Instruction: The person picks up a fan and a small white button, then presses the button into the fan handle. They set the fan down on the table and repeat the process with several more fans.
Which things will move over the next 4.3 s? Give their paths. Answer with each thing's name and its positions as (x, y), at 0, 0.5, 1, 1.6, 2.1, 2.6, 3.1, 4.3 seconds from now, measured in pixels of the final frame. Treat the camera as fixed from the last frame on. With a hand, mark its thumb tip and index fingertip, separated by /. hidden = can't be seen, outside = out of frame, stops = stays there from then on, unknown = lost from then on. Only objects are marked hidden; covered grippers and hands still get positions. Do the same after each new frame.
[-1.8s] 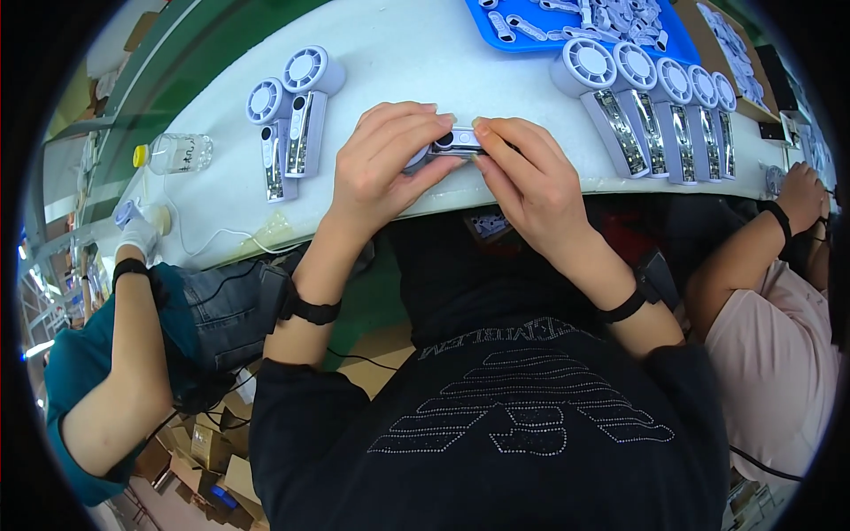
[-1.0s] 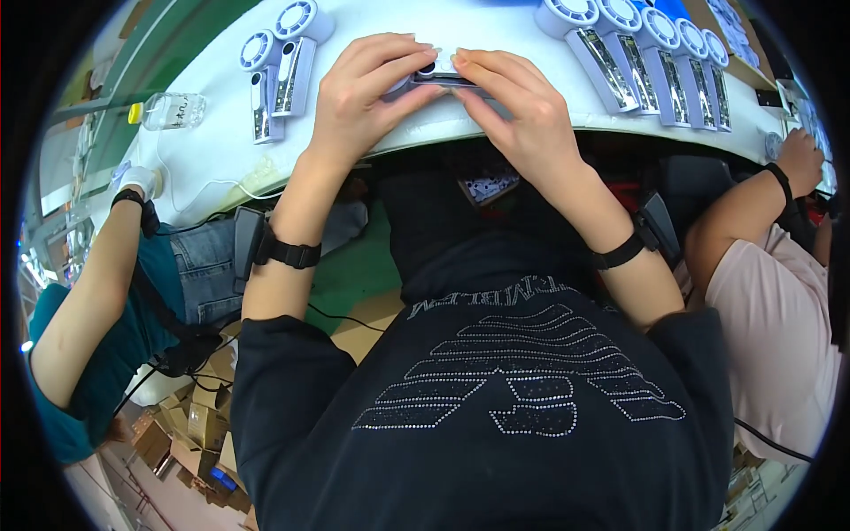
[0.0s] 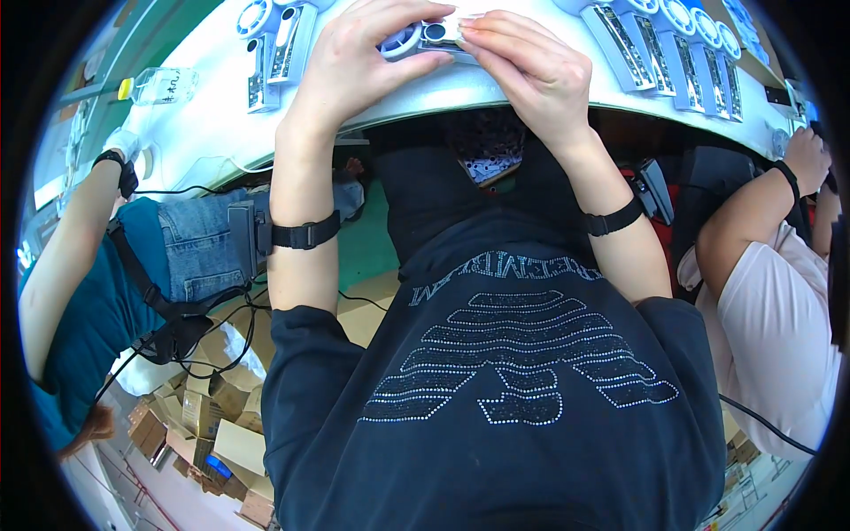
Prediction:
lavender handheld fan: (436, 41) (455, 41) (453, 47) (444, 48) (430, 44) (434, 46) (446, 39) (442, 42)
small white button panel: (446, 31) (463, 25) (456, 35) (448, 37) (439, 34) (441, 39) (454, 29) (459, 42)
left hand: (441, 50)/(441, 14) (443, 31)/(443, 11) (425, 48)/(421, 29) (443, 53)/(444, 30) (438, 54)/(429, 26) (439, 58)/(439, 15) (450, 54)/(445, 15) (442, 55)/(430, 7)
right hand: (471, 48)/(466, 28) (487, 43)/(482, 27) (472, 47)/(472, 31) (472, 50)/(474, 36) (467, 46)/(462, 28) (464, 55)/(457, 37) (472, 46)/(468, 31) (479, 49)/(487, 30)

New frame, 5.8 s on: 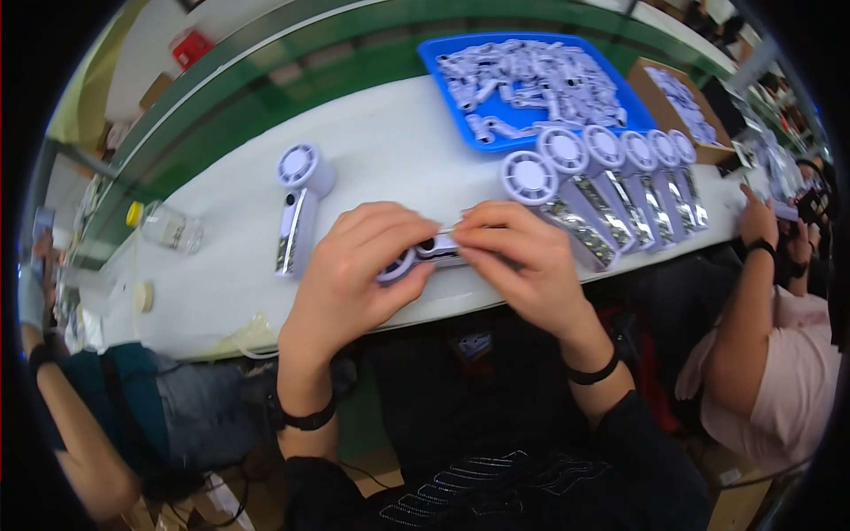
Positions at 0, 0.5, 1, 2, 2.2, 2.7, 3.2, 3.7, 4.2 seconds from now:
lavender handheld fan: (436, 254) (437, 260) (441, 262) (442, 264) (444, 265) (434, 256) (406, 348) (464, 303) (481, 282)
small white button panel: (442, 243) (446, 243) (447, 248) (447, 255) (452, 256) (440, 245) (451, 381) (480, 330) (510, 309)
left hand: (418, 260)/(425, 232) (423, 259)/(431, 236) (421, 263)/(433, 242) (420, 271)/(430, 249) (422, 284)/(433, 252) (422, 277)/(415, 230) (459, 421)/(441, 292) (474, 334)/(495, 283) (464, 298)/(489, 277)
right hand: (466, 258)/(459, 241) (468, 256)/(460, 238) (469, 260)/(459, 241) (465, 276)/(461, 245) (464, 280)/(462, 246) (462, 267)/(453, 235) (456, 368)/(468, 366) (486, 349)/(472, 315) (527, 307)/(471, 319)

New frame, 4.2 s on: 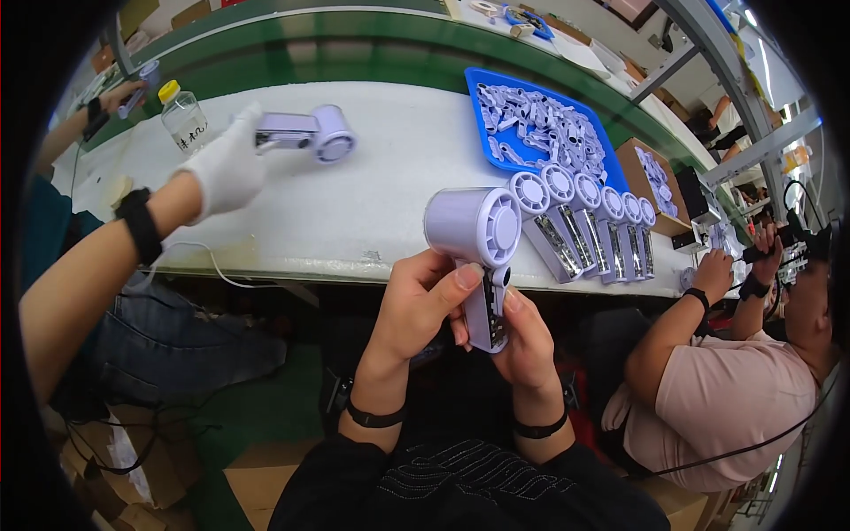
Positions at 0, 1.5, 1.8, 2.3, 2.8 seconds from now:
lavender handheld fan: (481, 260) (444, 283) (448, 282) (452, 291) (457, 278)
left hand: (472, 263)/(485, 259) (454, 325)/(404, 219) (457, 321)/(411, 226) (464, 344)/(414, 223) (468, 311)/(433, 219)
right hand: (514, 289)/(457, 295) (462, 325)/(470, 280) (472, 319)/(482, 289) (471, 312)/(479, 288) (479, 300)/(477, 282)

